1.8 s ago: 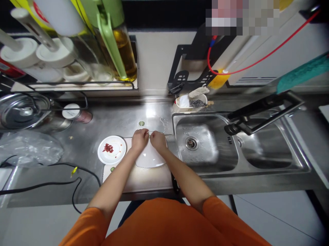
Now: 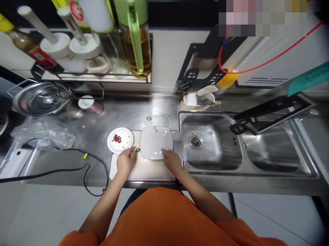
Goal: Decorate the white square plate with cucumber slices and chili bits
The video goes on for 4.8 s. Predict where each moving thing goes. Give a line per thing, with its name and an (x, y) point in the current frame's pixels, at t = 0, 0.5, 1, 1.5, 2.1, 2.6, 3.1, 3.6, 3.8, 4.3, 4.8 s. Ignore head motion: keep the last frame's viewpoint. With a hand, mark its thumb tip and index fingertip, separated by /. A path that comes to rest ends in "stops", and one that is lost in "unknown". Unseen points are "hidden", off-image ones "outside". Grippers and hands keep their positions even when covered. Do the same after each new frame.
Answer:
thin cucumber slice: (138, 150) (138, 149) (138, 149) (138, 149) (147, 149) (152, 147) (155, 146) (158, 145) (158, 142) (158, 136) (155, 128)
left hand: (133, 151)/(135, 148) (137, 151)/(138, 147) (137, 150)/(137, 147) (136, 151)/(137, 151) (144, 150)/(144, 150) (151, 147)/(150, 145) (154, 147)/(153, 146) (155, 144)/(156, 143) (156, 145)/(156, 141) (156, 137)/(156, 135) (154, 130)/(153, 128)
right hand: (165, 154)/(162, 150) (163, 157)/(161, 153) (163, 157)/(161, 153) (163, 157)/(160, 155) (153, 149)/(151, 148) (155, 146)/(154, 148) (158, 145)/(157, 146) (160, 145)/(159, 147) (161, 145)/(160, 146) (161, 136)/(160, 136) (158, 128)/(157, 128)

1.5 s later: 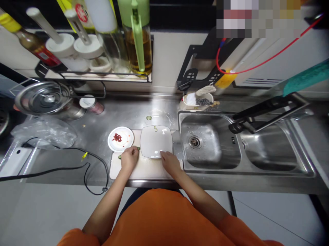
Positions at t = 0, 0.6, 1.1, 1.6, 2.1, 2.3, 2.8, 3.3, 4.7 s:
thin cucumber slice: (138, 148) (147, 148) (153, 145) (155, 144) (158, 143) (159, 141) (158, 135) (155, 128) (155, 128)
left hand: (136, 150)/(138, 150) (144, 149)/(144, 149) (152, 146)/(150, 144) (155, 145)/(153, 144) (155, 143)/(157, 142) (156, 143)/(156, 140) (157, 136)/(156, 134) (154, 130)/(153, 127) (154, 130)/(154, 129)
right hand: (163, 156)/(160, 154) (153, 148)/(151, 147) (155, 145)/(154, 146) (158, 143)/(157, 145) (160, 144)/(159, 145) (161, 143)/(160, 144) (161, 135)/(160, 135) (159, 127)/(157, 128) (159, 127)/(157, 127)

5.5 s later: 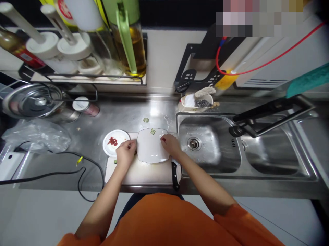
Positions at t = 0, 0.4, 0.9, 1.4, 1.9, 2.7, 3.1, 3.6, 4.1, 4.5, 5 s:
thin cucumber slice: (133, 153) (133, 153) (134, 153) (143, 155) (155, 154) (163, 149) (167, 145) stops
left hand: (133, 144)/(135, 141) (132, 155)/(133, 150) (133, 154)/(135, 150) (142, 155)/(142, 153) (153, 152)/(153, 151) (162, 150)/(161, 148) (164, 147)/(165, 146) stops
right hand: (163, 140)/(161, 141) (160, 158)/(159, 161) (159, 162)/(158, 164) (155, 157)/(153, 158) (157, 153)/(156, 154) (166, 148)/(165, 150) (169, 144)/(169, 145) (169, 141)/(169, 141) (170, 149)/(168, 145) stops

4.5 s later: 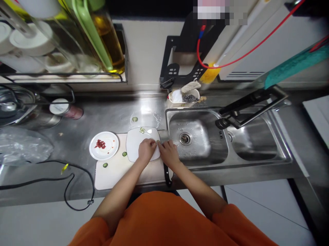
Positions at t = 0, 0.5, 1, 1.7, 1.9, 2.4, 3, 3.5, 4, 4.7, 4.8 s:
thin cucumber slice: (124, 154) (124, 154) (124, 154) (124, 153) (125, 153) (133, 154) (152, 154) (155, 153) (157, 143) stops
left hand: (154, 143)/(155, 143) (154, 143)/(155, 143) (144, 145)/(145, 144) (123, 155)/(124, 151) (122, 155)/(124, 152) (130, 156)/(131, 155) (150, 154)/(151, 152) (155, 152)/(154, 150) (155, 143)/(155, 140) (154, 140)/(155, 137) (154, 140)/(156, 137)
right hand: (161, 148)/(158, 141) (161, 148)/(158, 141) (161, 151)/(159, 143) (152, 162)/(150, 157) (152, 163)/(150, 158) (149, 159)/(147, 159) (154, 153)/(153, 155) (157, 153)/(156, 155) (159, 145)/(158, 147) (159, 142)/(159, 144) (159, 142)/(159, 143)

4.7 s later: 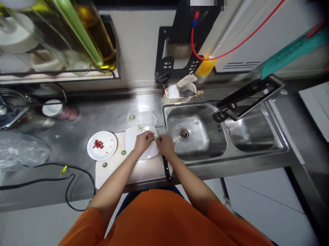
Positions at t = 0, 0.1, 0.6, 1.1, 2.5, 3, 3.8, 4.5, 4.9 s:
thin cucumber slice: (123, 152) (123, 152) (123, 152) (123, 152) (123, 152) (123, 152) (124, 153) (141, 157) (141, 158)
left hand: (153, 137)/(154, 134) (153, 137)/(154, 134) (153, 137)/(155, 134) (153, 137)/(155, 134) (120, 154)/(121, 150) (122, 153)/(124, 150) (122, 154)/(124, 154) (139, 157)/(140, 156) (141, 154)/(141, 153)
right hand: (158, 139)/(158, 140) (158, 139)/(158, 140) (159, 138)/(158, 140) (159, 138)/(159, 139) (153, 157)/(153, 159) (152, 162)/(152, 163) (150, 161)/(150, 162) (143, 156)/(142, 157) (143, 156)/(143, 157)

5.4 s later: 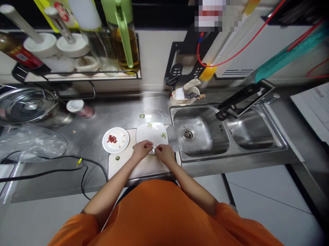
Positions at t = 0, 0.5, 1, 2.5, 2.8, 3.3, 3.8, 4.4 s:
thin cucumber slice: (134, 147) (134, 147) (134, 147) (135, 146) (135, 147) (136, 149) (149, 147) (153, 144)
left hand: (151, 147)/(152, 145) (151, 147)/(154, 146) (152, 147)/(154, 146) (133, 148)/(134, 146) (133, 149)/(135, 147) (135, 149)/(135, 150) (148, 146)/(147, 146) (150, 145)/(150, 143)
right hand: (157, 149)/(156, 150) (155, 149)/(156, 149) (156, 154)/(154, 152) (157, 154)/(157, 155) (158, 155)/(157, 155) (156, 153)/(155, 153) (151, 145)/(150, 147) (154, 144)/(153, 146)

